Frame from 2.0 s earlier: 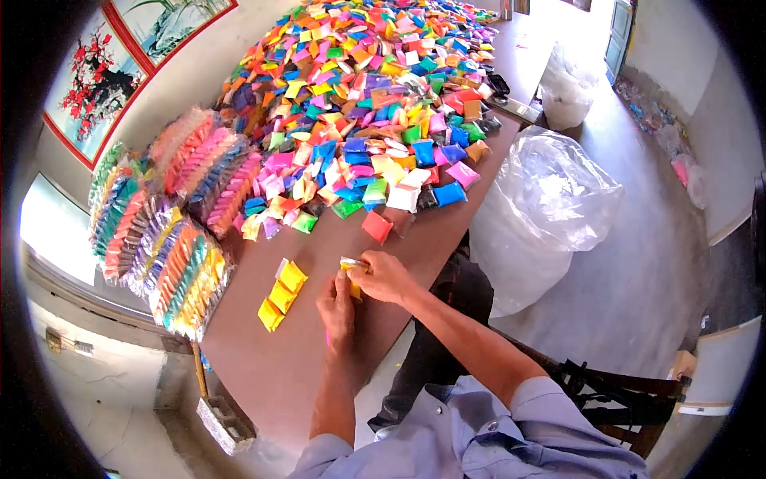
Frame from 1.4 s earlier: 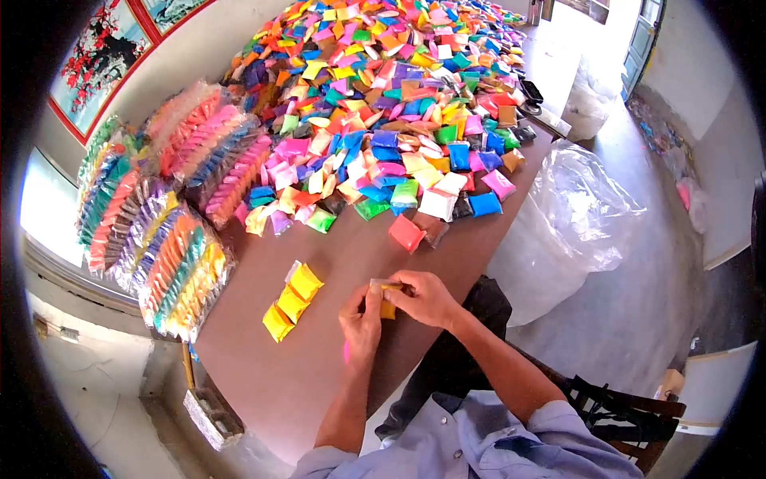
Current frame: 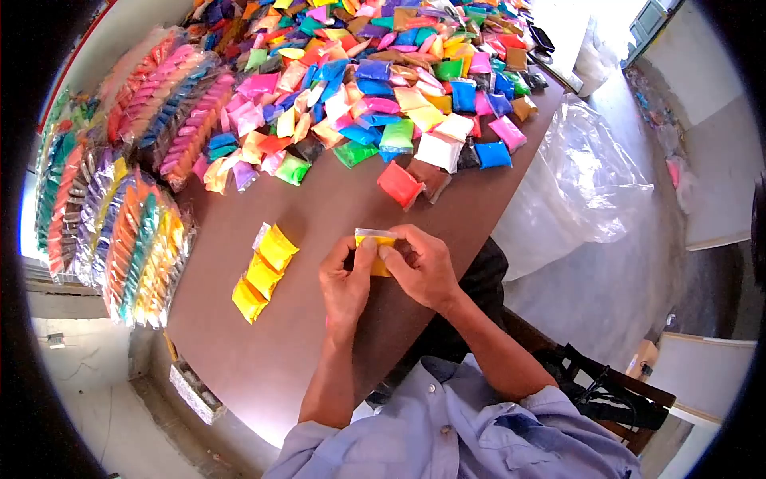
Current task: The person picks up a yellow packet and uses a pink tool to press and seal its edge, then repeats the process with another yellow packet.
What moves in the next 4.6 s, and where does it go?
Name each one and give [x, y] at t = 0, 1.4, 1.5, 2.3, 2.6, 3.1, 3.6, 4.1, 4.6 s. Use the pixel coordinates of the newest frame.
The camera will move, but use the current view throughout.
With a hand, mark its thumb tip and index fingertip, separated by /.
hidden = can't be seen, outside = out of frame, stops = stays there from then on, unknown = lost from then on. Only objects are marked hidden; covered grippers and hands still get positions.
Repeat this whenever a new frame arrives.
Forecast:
small yellow zip packet: [376, 254] [388, 249] [390, 252] [381, 255] [396, 246] [397, 242] [394, 238] [394, 233] [390, 242]
left hand: [368, 241]/[374, 242] [379, 242]/[381, 242] [377, 241]/[381, 242] [368, 239]/[375, 243] [382, 243]/[384, 241] stops
right hand: [386, 249]/[388, 237] [393, 242]/[393, 235] [395, 243]/[396, 235] [389, 246]/[391, 242] [399, 239]/[398, 233] [399, 238]/[399, 229] [397, 239]/[398, 226] [397, 237]/[399, 222] [393, 247]/[392, 229]

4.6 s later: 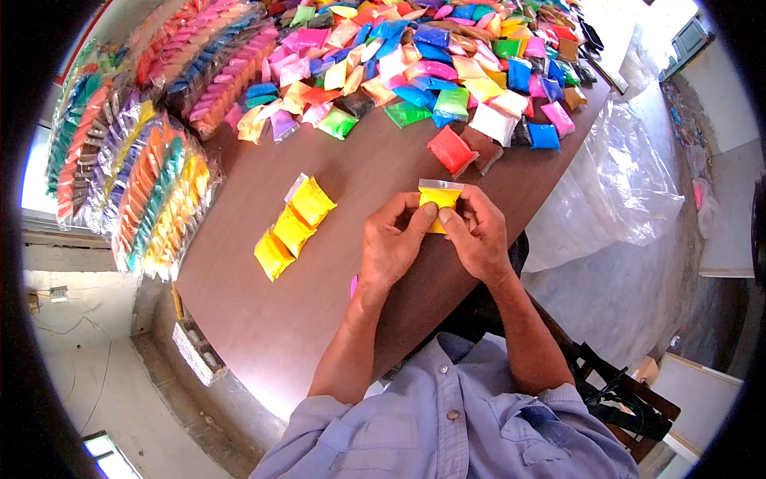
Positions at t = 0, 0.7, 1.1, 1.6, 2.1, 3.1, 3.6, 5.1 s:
small yellow zip packet: [439, 207] [436, 216] [444, 216] [445, 214] [440, 211] [428, 196] [458, 206] [438, 233]
left hand: [432, 209]/[430, 202] [429, 207]/[426, 214] [436, 211]/[436, 203] [437, 209]/[435, 204] [435, 213]/[431, 212] [427, 210]/[416, 194] [441, 214]/[432, 198] [336, 249]/[335, 241]
right hand: [443, 212]/[443, 193] [445, 209]/[444, 201] [450, 205]/[447, 198] [453, 201]/[449, 195] [452, 200]/[447, 190] [445, 208]/[451, 183] [461, 201]/[454, 190] [443, 230]/[447, 215]

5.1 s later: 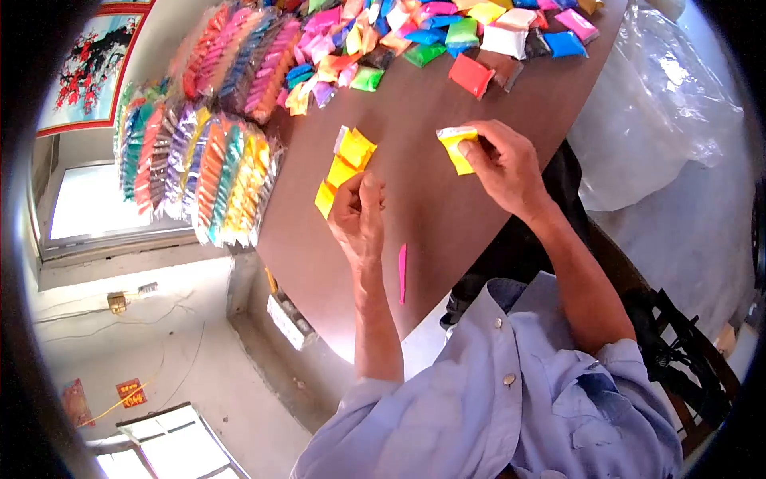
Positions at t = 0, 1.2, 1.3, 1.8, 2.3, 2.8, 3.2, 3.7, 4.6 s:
small yellow zip packet: [461, 150] [457, 175] [458, 175] [457, 175] [455, 169] [458, 162] [448, 162] [451, 157] [457, 169]
left hand: [367, 178]/[370, 174] [444, 168]/[449, 175] [444, 170]/[449, 177] [441, 172]/[443, 167] [451, 171]/[450, 172] [456, 171]/[454, 171] [448, 175]/[446, 180] [450, 173]/[447, 169] [454, 172]/[451, 173]
right hand: [465, 146]/[468, 131] [467, 164]/[461, 151] [467, 166]/[461, 150] [464, 165]/[464, 155] [466, 161]/[465, 149] [468, 154]/[469, 141] [462, 159]/[464, 143] [464, 154]/[467, 136] [467, 161]/[465, 145]

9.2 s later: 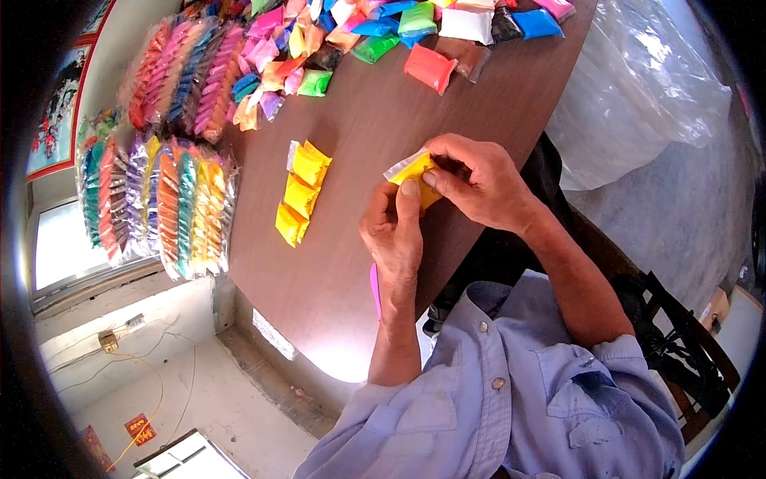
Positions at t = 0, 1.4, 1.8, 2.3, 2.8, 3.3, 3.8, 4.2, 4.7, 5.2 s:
small yellow zip packet: [415, 180] [412, 175] [414, 164] [437, 146] [429, 156] [428, 159] [423, 168] [423, 159] [431, 151] [428, 159]
left hand: [406, 181]/[414, 186] [408, 185]/[409, 189] [421, 184]/[407, 175] [429, 165]/[420, 151] [418, 162]/[417, 152] [426, 164]/[420, 154] [413, 164]/[412, 156] [419, 162]/[417, 152] [419, 160]/[417, 150] [427, 167]/[423, 156]
right hand: [431, 174]/[427, 155] [435, 158]/[436, 149] [424, 178]/[429, 160] [444, 151]/[444, 142] [436, 154]/[430, 136] [439, 151]/[434, 143] [431, 158]/[429, 148] [431, 153]/[432, 139] [442, 140]/[440, 129] [437, 147]/[434, 131]

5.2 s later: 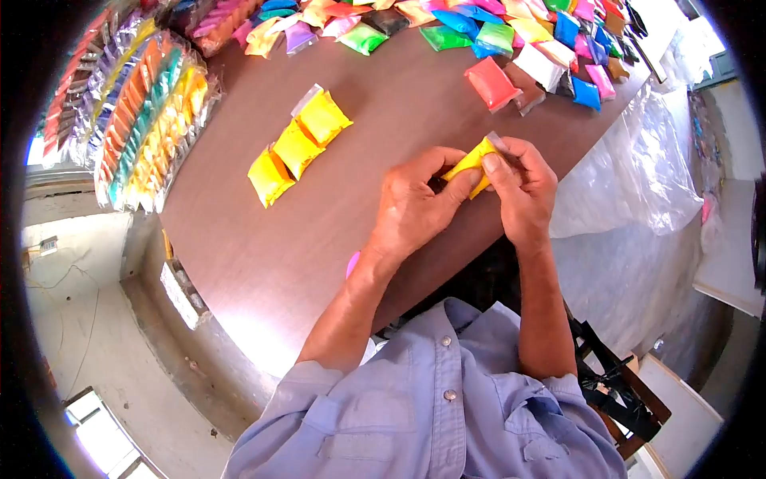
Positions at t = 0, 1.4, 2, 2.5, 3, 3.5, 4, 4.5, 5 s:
left hand: [474, 174]/[468, 161] [474, 174]/[467, 159] [469, 172]/[466, 160] [467, 173]/[467, 162] [464, 165]/[460, 155] [469, 170]/[464, 153] [470, 172]/[459, 150] stops

